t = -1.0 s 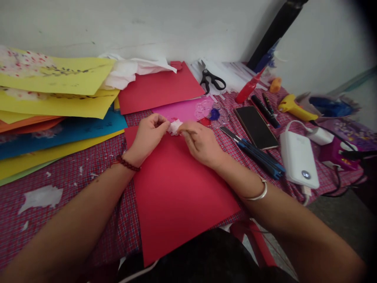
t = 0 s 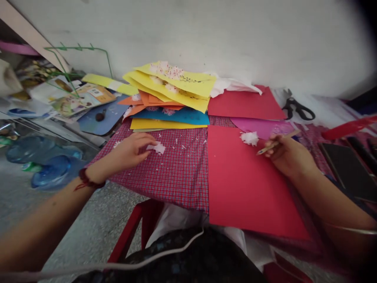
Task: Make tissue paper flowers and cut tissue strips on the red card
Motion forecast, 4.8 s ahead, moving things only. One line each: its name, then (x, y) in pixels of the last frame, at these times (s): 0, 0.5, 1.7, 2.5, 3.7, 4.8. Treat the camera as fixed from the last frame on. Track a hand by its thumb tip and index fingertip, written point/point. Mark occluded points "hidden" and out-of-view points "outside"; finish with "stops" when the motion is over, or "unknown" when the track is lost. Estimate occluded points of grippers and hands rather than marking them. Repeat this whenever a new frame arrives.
flat wooden stick: (277, 143) (282, 143) (285, 140) (288, 141) (289, 143) (286, 145)
small tissue square: (157, 147) (158, 146) (232, 125) (240, 134) (262, 146) (263, 141)
left hand: (152, 151)/(157, 149) (157, 146)/(161, 150) (234, 129)/(227, 126) (236, 136)/(236, 132) (258, 147)/(253, 147) (251, 128)/(246, 134)
right hand: (274, 136)/(273, 139) (278, 138)/(276, 140) (286, 129)/(279, 137) (284, 134)/(274, 137) (287, 131)/(280, 138) (277, 141)/(264, 144)

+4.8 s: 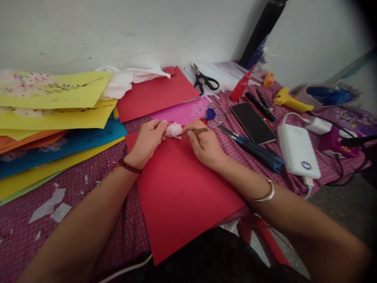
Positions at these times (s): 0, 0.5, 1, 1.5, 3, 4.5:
flat wooden stick: (196, 131) (212, 117) (197, 132) (197, 132) (196, 128) (181, 155)
small tissue square: (42, 211) (42, 211) (44, 207) (46, 204) (162, 138) hidden
left hand: (168, 122)/(167, 131) (165, 125)/(151, 127) (57, 225)/(43, 240) (41, 211)/(45, 208) (163, 137)/(160, 135) (163, 133)/(162, 133)
right hand: (186, 131)/(181, 137) (207, 112)/(204, 118) (193, 126)/(190, 131) (190, 129)/(191, 132) (185, 124)/(186, 128) (180, 153)/(172, 158)

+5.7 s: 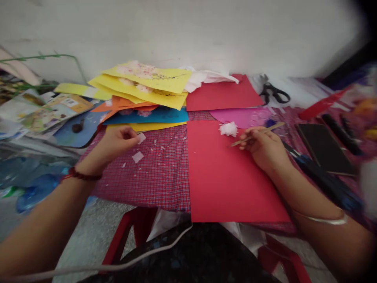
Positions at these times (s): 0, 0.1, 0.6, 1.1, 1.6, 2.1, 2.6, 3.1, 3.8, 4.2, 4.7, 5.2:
flat wooden stick: (257, 134) (257, 132) (251, 132) (259, 130) (251, 134) (228, 153) (262, 133) (253, 134) (263, 130) (257, 126) (265, 127) (260, 128)
small tissue square: (141, 138) (151, 125) (220, 123) (227, 130) (226, 132) hidden hidden hidden hidden hidden hidden hidden
small tissue square: (138, 157) (138, 157) (138, 157) (138, 157) (138, 157) (138, 157) (138, 157) (136, 157) (222, 129) (217, 134) (230, 136) (231, 132)
left hand: (143, 139)/(135, 142) (155, 128)/(146, 131) (219, 123)/(216, 122) (220, 132)/(221, 132) (220, 131)/(221, 130) (218, 127)/(218, 128) (169, 121)/(169, 124) (142, 159)/(144, 153) (226, 127)/(226, 120) (219, 134)/(217, 133) (226, 135)/(227, 136) (226, 128)/(225, 130)
right hand: (247, 130)/(246, 132) (249, 129)/(247, 131) (242, 127)/(237, 130) (248, 124)/(243, 127) (242, 130)/(236, 133) (224, 149)/(218, 152) (251, 128)/(251, 131) (246, 131)/(247, 133) (256, 122)/(255, 125) (249, 120)/(250, 123) (257, 120)/(258, 122) (251, 123)/(252, 124)

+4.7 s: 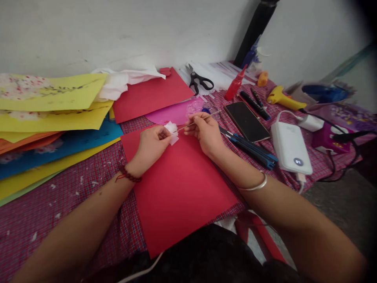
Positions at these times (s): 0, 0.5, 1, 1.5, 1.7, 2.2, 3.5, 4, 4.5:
flat wooden stick: (199, 120) (195, 123) (199, 123) (190, 129) (189, 129) (189, 128) hidden hidden hidden
white tissue sheet: (143, 76) (143, 76) (143, 76) (143, 76) (143, 76) (143, 76) (151, 90) (162, 88) hidden
left hand: (170, 139)/(171, 140) (167, 132)/(167, 134) (159, 131)/(158, 131) (166, 133)/(161, 135) (167, 127)/(166, 130) (147, 85)/(146, 86) (119, 99)/(115, 59) unknown
right hand: (191, 116)/(192, 118) (186, 120)/(187, 122) (192, 117)/(191, 119) (184, 120)/(186, 125) (184, 121)/(185, 126) (186, 116)/(184, 126) (148, 84)/(147, 88) (164, 62)/(161, 66) unknown

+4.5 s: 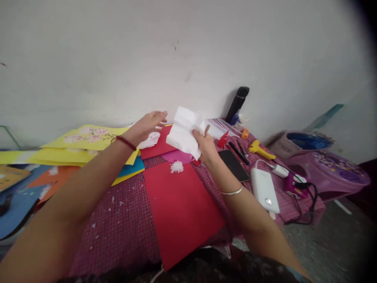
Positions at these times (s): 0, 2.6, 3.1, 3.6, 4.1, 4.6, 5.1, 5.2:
flat wooden stick: hidden (201, 204) (201, 204) (201, 204) (201, 204) (201, 204) (202, 204) (205, 195)
large red card sheet: (180, 208) (180, 208) (180, 208) (180, 208) (180, 208) (179, 207) (175, 211) (173, 216)
white tissue paper flower: (177, 167) (177, 167) (177, 167) (177, 167) (177, 167) (177, 168) (171, 171) (168, 176)

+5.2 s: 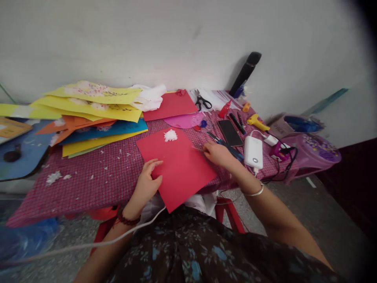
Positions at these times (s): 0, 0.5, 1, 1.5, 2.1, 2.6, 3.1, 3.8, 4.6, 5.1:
flat wooden stick: (203, 151) (202, 145) (184, 114) (173, 117) (174, 117) stops
white tissue sheet: hidden hidden (192, 131) (182, 134) (181, 133) (183, 132) stops
left hand: (159, 175)/(163, 163) (164, 159)/(167, 153) (172, 161)/(175, 156) (171, 158)/(175, 154) (171, 156)/(175, 154) (171, 158)/(175, 154) (171, 156)/(175, 154) (171, 157)/(175, 155) (170, 158)/(175, 154) (170, 157)/(170, 161)
right hand: (205, 152)/(204, 152) (207, 146)/(206, 147) (192, 113)/(186, 124) (179, 127)/(175, 136) (180, 126)/(177, 136) (183, 124)/(179, 134) (181, 125)/(178, 135) (186, 119)/(181, 131) stops

